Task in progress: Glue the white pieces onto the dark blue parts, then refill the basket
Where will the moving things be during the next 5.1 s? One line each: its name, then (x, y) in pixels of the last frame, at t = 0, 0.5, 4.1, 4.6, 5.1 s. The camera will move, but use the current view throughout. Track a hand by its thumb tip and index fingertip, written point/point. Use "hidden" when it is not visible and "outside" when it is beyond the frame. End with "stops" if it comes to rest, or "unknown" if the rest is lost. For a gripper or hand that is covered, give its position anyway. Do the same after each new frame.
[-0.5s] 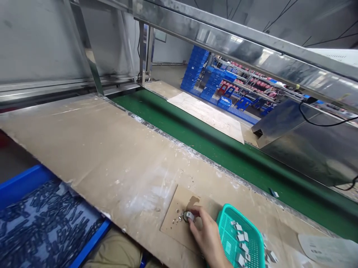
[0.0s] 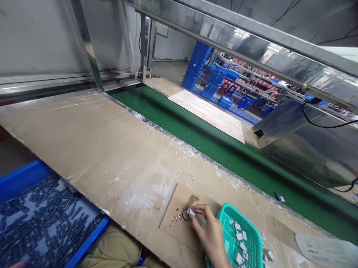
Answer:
small white piece: (191, 213) (189, 213) (272, 180) stops
small white piece: hidden hidden (204, 221) (189, 215) (189, 218)
right hand: (193, 215)/(193, 210) (192, 215)/(193, 209) (206, 223)/(204, 216) (191, 217)/(187, 216) (193, 223)/(193, 219)

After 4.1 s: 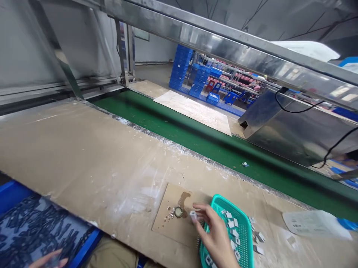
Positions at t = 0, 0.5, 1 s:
small white piece: (194, 216) (180, 213) (178, 215)
right hand: (195, 217)/(193, 211) (182, 215)/(178, 214) (181, 220)/(183, 216)

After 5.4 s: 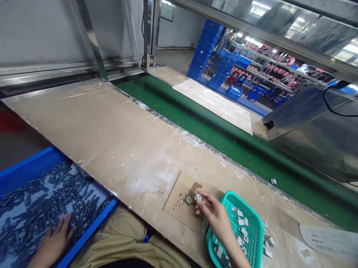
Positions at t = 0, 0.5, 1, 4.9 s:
small white piece: (199, 198) (191, 195) (196, 193) (310, 191)
right hand: (198, 201)/(197, 193) (194, 201)/(188, 196) (198, 199)/(198, 195) (198, 212)/(203, 201)

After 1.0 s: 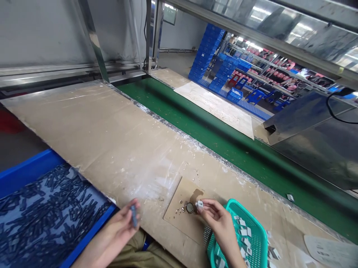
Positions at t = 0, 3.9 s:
small white piece: (200, 205) (318, 204)
left hand: (133, 215)/(134, 202) (182, 223)/(169, 215)
right hand: (200, 209)/(200, 204) (201, 224)/(205, 212)

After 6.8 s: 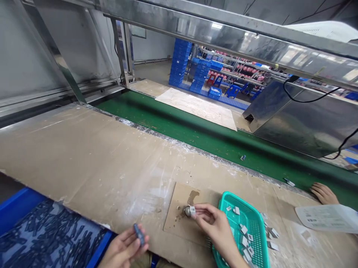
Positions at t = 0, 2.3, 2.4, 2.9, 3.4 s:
small white piece: (192, 211) (254, 161) stops
small white piece: hidden (234, 210) (223, 209) (190, 209) (190, 216)
right hand: (192, 215)/(191, 210) (232, 213)/(227, 205) (223, 211)/(218, 204) (193, 212)/(186, 208) (191, 221)/(193, 217)

